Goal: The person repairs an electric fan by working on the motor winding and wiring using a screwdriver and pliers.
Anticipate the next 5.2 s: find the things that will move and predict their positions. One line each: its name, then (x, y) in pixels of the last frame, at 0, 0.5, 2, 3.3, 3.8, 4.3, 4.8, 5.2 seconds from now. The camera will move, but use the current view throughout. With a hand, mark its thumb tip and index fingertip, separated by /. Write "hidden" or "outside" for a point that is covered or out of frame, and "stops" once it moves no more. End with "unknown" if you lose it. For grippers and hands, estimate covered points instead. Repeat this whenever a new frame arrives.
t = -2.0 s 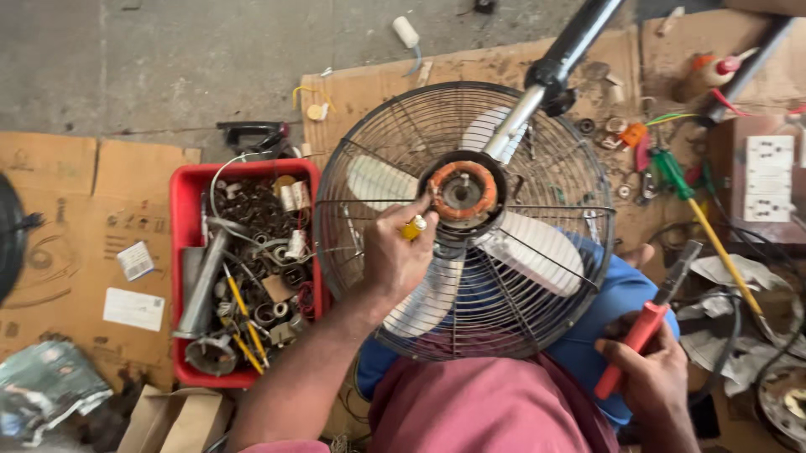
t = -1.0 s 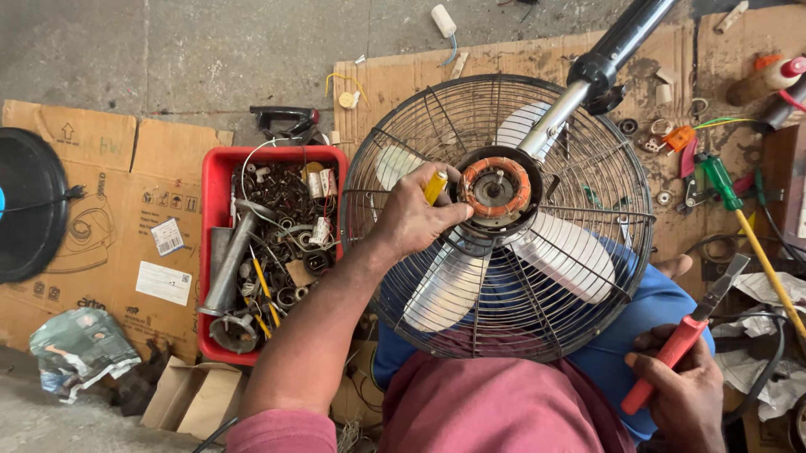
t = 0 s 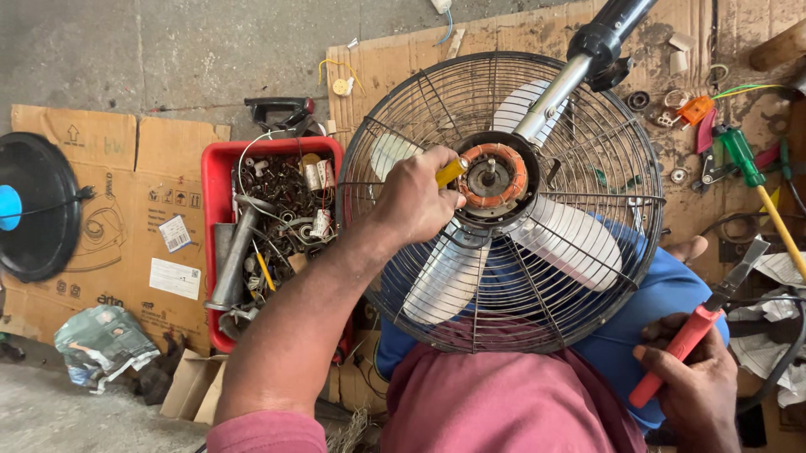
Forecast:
red-handled pliers: (696, 325) (696, 325) (688, 322) (692, 326) (664, 356) (621, 335) stops
small yellow screwdriver: (448, 174) (436, 187) (444, 196) (409, 165) (414, 163) stops
left hand: (461, 196)/(452, 159) (463, 199)/(447, 169) (459, 201)/(459, 171) (437, 166)/(438, 164) (450, 167)/(439, 171) (446, 166)/(437, 168) stops
right hand: (646, 352)/(665, 324) (648, 353)/(667, 326) (645, 353)/(661, 327) (652, 363)/(663, 326) (670, 386)/(660, 364) (653, 252)/(656, 233) (454, 172)/(438, 165) (455, 173)/(448, 164)

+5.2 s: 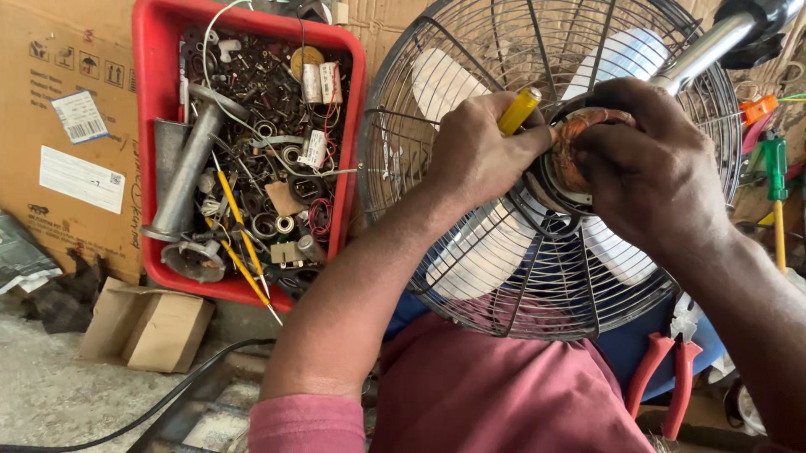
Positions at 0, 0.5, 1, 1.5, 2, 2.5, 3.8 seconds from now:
small yellow screwdriver: (515, 115) (518, 119) (504, 117) (504, 112) (528, 106) (537, 129) (562, 67)
left hand: (547, 130)/(536, 133) (549, 130)/(534, 133) (546, 129)/(534, 121) (544, 135)/(525, 118) (551, 127)/(528, 127) (550, 140)/(542, 119) (552, 111)/(524, 93)
right hand: (584, 152)/(579, 138) (591, 155)/(575, 147) (571, 145)/(587, 126) (584, 141)/(589, 123) (583, 137)/(587, 119) (584, 134)/(587, 116) (589, 135)/(595, 122)

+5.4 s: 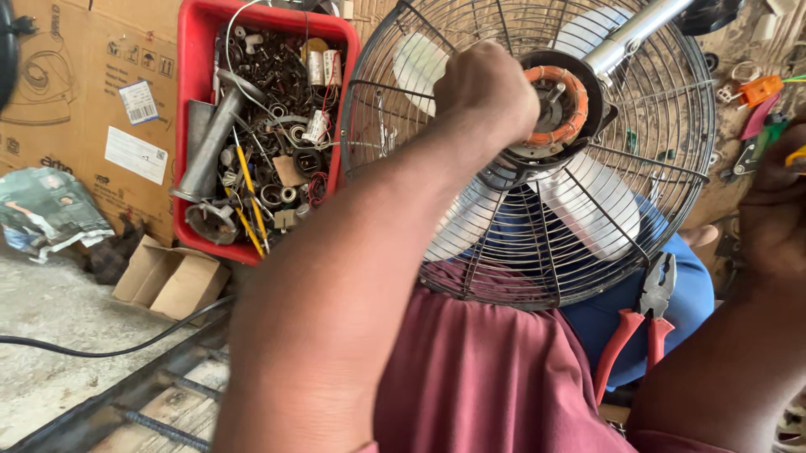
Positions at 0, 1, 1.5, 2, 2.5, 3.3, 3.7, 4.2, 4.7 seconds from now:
small yellow screwdriver: (796, 156) (677, 149) (648, 157) (571, 167) (557, 180) (583, 180) (566, 177) (572, 175) (556, 168)
left hand: (512, 97)/(493, 91) (492, 114)/(491, 113) (495, 88)/(474, 83) (492, 102)/(476, 94) (515, 115)/(516, 101) (517, 117)/(508, 110) (518, 120)/(508, 102) (522, 105)/(510, 107) (524, 110)/(514, 108)
right hand: outside (642, 205)/(665, 210) (612, 221)/(642, 227) (569, 224)/(591, 184) (557, 207)/(562, 174) (578, 210)/(588, 172) (561, 205)/(570, 169) (571, 194)/(580, 162) (553, 191)/(564, 155)

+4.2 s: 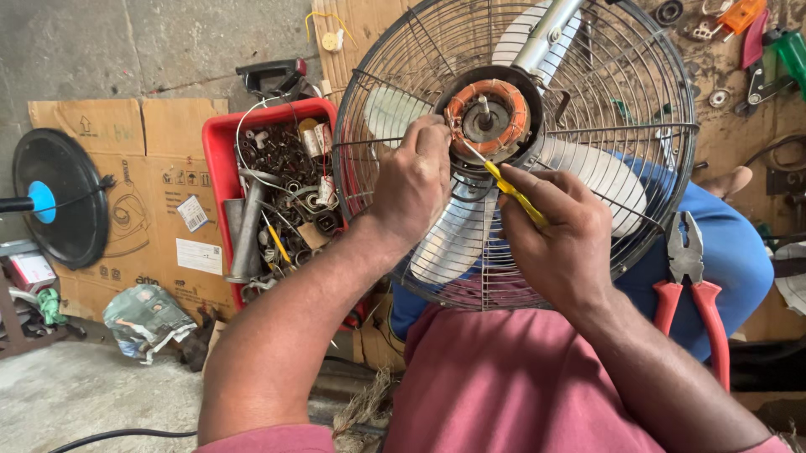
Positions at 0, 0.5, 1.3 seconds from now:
small yellow screwdriver: (502, 181) (488, 179) (464, 163)
right hand: (509, 199)/(505, 167) (494, 200)/(491, 165) (472, 202)/(462, 165)

